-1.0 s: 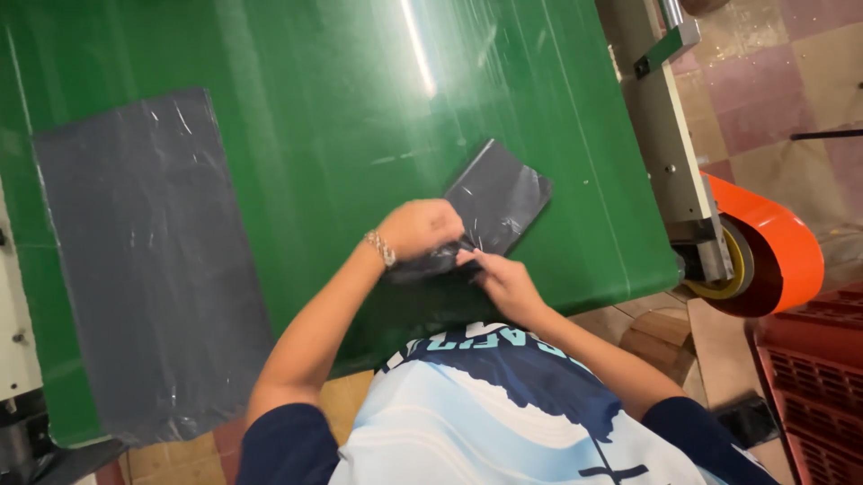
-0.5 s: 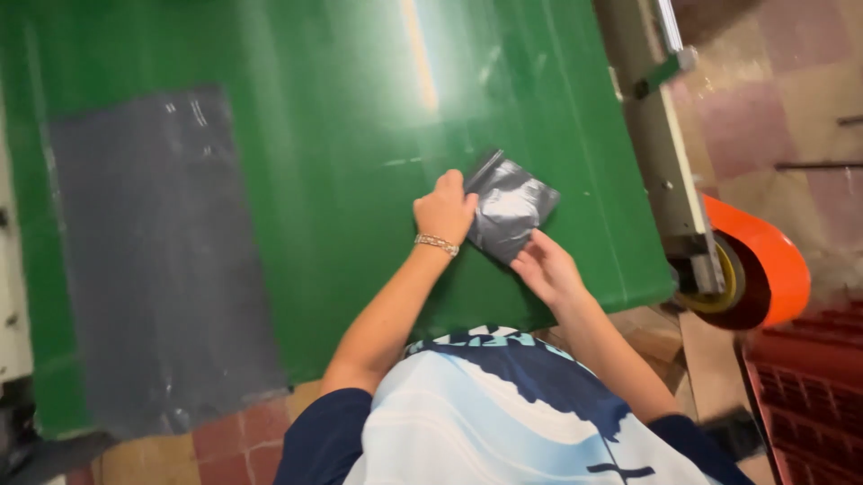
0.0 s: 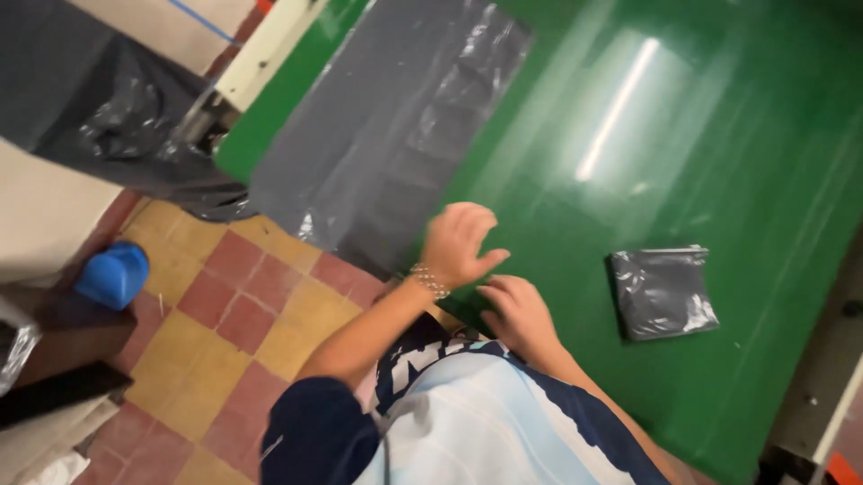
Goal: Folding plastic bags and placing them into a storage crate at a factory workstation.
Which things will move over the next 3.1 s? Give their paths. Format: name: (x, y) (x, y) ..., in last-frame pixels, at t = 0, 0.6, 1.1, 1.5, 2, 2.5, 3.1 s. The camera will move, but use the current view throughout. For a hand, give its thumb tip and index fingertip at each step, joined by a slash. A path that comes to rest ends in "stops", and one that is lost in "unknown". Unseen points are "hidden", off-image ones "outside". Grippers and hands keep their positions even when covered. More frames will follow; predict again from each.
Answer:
large dark gray plastic bag: (388, 135) (395, 120) (416, 96) (443, 91) (443, 92) (449, 100) (416, 98)
left hand: (510, 256)/(497, 223) (309, 211)/(311, 194) (300, 117)/(316, 138) outside/(390, 5) (404, 21)/outside outside outside/(381, 21)
right hand: (484, 313)/(483, 290) (381, 268)/(366, 249) (427, 193)/(429, 189) (516, 48)/(510, 51) (511, 51)/(534, 24) (519, 57)/(533, 45) (466, 114)/(462, 91)

